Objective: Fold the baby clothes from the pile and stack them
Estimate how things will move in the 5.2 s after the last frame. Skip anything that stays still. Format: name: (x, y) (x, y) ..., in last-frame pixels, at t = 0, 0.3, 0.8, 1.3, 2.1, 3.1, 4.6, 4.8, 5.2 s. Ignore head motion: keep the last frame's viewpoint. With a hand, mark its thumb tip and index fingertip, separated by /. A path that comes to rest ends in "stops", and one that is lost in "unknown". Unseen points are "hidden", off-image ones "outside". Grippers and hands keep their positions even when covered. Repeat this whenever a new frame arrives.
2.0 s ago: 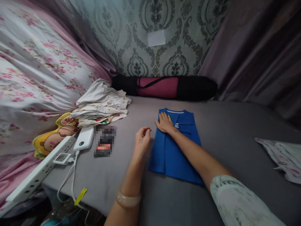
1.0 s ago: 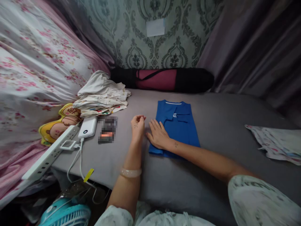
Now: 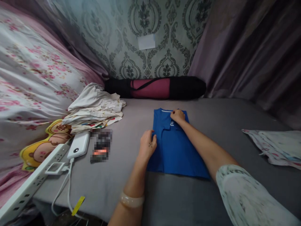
left hand: (155, 136)/(156, 132) (156, 136)/(157, 133) (156, 137)/(157, 133) (156, 137)/(157, 134) (157, 138)/(157, 136) (158, 139)/(161, 137) (161, 133)/(162, 130) (162, 134)/(162, 130) (162, 131)/(162, 126)
right hand: (172, 112)/(172, 113) (171, 114)/(171, 114) (164, 115)/(163, 112) (160, 120)/(156, 120) (158, 115)/(156, 114) (151, 116)/(154, 111) (167, 135)/(164, 127) (167, 135)/(164, 128) (169, 128)/(168, 129)

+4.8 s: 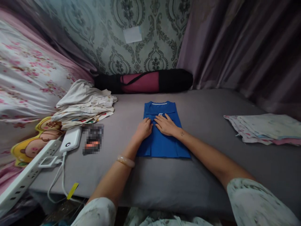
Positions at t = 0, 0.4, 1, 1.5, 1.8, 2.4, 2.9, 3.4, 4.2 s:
blue baby shirt: (162, 130) (162, 130) (162, 129) (162, 131) (161, 130) (162, 129) (161, 124) stops
left hand: (152, 124)/(152, 121) (151, 122)/(151, 118) (157, 127)/(152, 119) (158, 158)/(153, 141) (149, 156)/(150, 151) (141, 146)/(147, 144) (145, 132)/(143, 137) (142, 132)/(142, 131) (162, 146)/(163, 134)
right hand: (156, 125)/(153, 119) (158, 119)/(157, 120) (167, 129)/(170, 120) (173, 164)/(167, 149) (182, 158)/(176, 154) (187, 151)/(177, 148) (182, 135)/(180, 134) (183, 135)/(180, 130) (168, 149)/(161, 137)

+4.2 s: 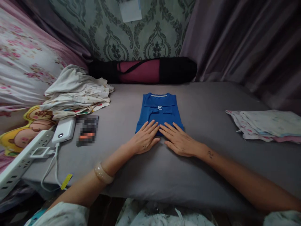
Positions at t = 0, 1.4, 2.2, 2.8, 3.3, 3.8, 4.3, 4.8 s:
blue baby shirt: (160, 116) (160, 115) (159, 116) (160, 116) (160, 114) (161, 115) (162, 125) (162, 117)
left hand: (159, 140)/(161, 127) (156, 134)/(156, 121) (148, 138)/(150, 124) (145, 136)/(149, 129) (147, 127)/(146, 123) (136, 130)/(146, 124) (137, 133)/(136, 132) (142, 110)/(144, 108)
right hand: (165, 143)/(159, 130) (165, 136)/(159, 126) (173, 136)/(168, 123) (176, 138)/(170, 127) (180, 132)/(171, 123) (187, 131)/(173, 125) (188, 137)/(183, 134) (178, 110)/(178, 111)

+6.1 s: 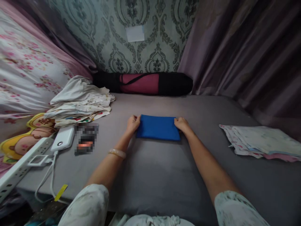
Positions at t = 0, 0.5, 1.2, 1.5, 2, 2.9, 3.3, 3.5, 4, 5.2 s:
left hand: (140, 116)/(138, 119) (156, 124)/(154, 118) (156, 128)/(155, 122) (156, 125)/(153, 119) (152, 121)/(147, 115) (152, 122)/(148, 116) (157, 125)/(151, 118) (155, 124)/(150, 118) (148, 121)/(146, 117) (132, 113)/(137, 113)
right hand: (176, 119)/(176, 123) (157, 125)/(156, 119) (158, 129)/(157, 122) (160, 126)/(160, 119) (165, 123)/(168, 117) (164, 123)/(169, 117) (163, 123)/(168, 117) (163, 122)/(167, 117) (155, 125)/(159, 118) (137, 128)/(139, 119)

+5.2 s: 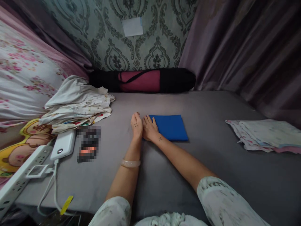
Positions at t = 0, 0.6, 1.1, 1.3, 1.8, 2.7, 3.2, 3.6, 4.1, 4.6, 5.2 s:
blue baby shirt: (166, 127) (164, 127) (164, 128) (165, 127) (166, 128) (179, 126) (173, 116) (170, 120) stops
left hand: (135, 114)/(139, 113) (157, 123)/(152, 117) (157, 123)/(151, 116) (156, 121)/(151, 116) (152, 118)/(151, 117) (163, 112)/(160, 109) (149, 117)/(156, 115) (146, 125)/(153, 124) (164, 117)/(160, 111) (166, 120)/(162, 113) (161, 119)/(154, 112)
right hand: (141, 128)/(142, 119) (160, 125)/(163, 118) (168, 122)/(173, 116) (170, 120)/(172, 116) (175, 117)/(173, 117) (186, 118)/(180, 115) (187, 118)/(177, 117) (179, 121)/(174, 122) (166, 119)/(165, 113) (168, 121)/(166, 113) (171, 117)/(177, 111)

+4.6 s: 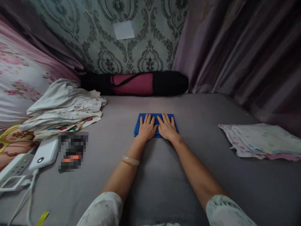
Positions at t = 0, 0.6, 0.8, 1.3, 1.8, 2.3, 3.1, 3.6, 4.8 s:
left hand: (157, 125)/(154, 117) (153, 123)/(146, 116) (150, 122)/(143, 116) (142, 117)/(140, 113) (136, 115)/(136, 112) (129, 114)/(130, 111) (128, 115)/(130, 111) (132, 114)/(133, 111) (151, 122)/(145, 115)
right hand: (159, 125)/(158, 117) (163, 121)/(169, 115) (165, 121)/(171, 116) (154, 119)/(158, 113) (147, 118)/(152, 112) (141, 117)/(146, 112) (135, 126)/(138, 118) (146, 123)/(149, 115) (161, 121)/(164, 115)

